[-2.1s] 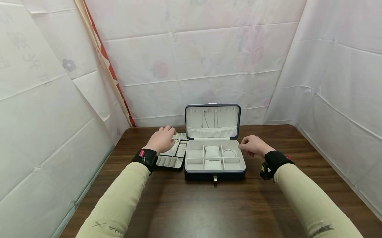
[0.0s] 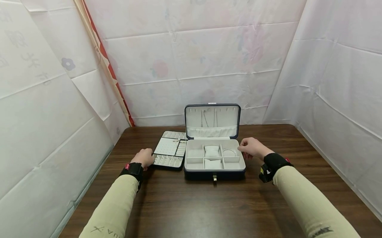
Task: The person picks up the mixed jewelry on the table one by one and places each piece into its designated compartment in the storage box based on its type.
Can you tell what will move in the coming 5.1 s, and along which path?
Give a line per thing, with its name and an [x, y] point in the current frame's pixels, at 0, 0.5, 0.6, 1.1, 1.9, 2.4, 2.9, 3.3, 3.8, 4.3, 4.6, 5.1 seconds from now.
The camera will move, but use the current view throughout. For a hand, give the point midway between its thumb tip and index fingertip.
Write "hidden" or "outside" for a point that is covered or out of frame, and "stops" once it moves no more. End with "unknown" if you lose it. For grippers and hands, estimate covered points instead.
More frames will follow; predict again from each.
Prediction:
navy jewelry tray with white compartments: [170, 149] [170, 149] [170, 149] [170, 149] [166, 144] [163, 143] [161, 145] [158, 147] [157, 148] [158, 145] stops
left hand: [147, 159] [147, 159] [147, 158] [146, 158] [141, 154] [136, 153] [133, 154] [130, 155] [128, 156] [128, 153] stops
right hand: [235, 151] [236, 151] [236, 151] [236, 150] [235, 151] [236, 150] [236, 150] [236, 150] [236, 150] [236, 150] [236, 149] [210, 144]

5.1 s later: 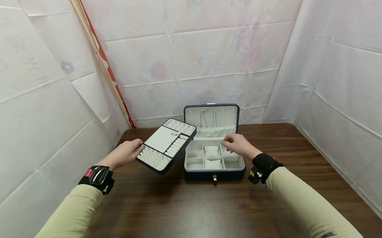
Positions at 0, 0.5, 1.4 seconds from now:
right hand: [218, 144] [195, 151] [178, 153]

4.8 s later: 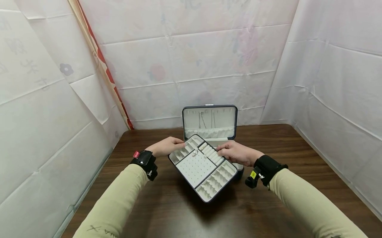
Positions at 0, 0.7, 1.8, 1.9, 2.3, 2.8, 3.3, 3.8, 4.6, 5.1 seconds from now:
navy jewelry tray with white compartments: [202, 165] [205, 163] [208, 150] stops
left hand: [180, 145] [178, 151] [177, 147] [177, 148] [178, 150] [178, 153] [178, 153] [180, 152] stops
right hand: [212, 152] [213, 148] [230, 137] [231, 138] [232, 142] stops

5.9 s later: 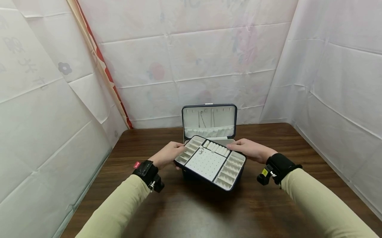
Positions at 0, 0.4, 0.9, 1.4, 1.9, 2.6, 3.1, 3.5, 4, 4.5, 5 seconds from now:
navy jewelry tray with white compartments: [209, 161] [212, 159] [216, 152] [213, 150] [212, 156] [213, 151] [214, 144] [212, 145] stops
left hand: [183, 152] [184, 147] [187, 153] [192, 157] [191, 153] [189, 147] [183, 145] [179, 142] [182, 140] stops
right hand: [222, 149] [222, 150] [229, 144] [227, 147] [227, 139] [234, 141] [237, 140] [236, 148] [237, 156] [235, 160] [236, 159]

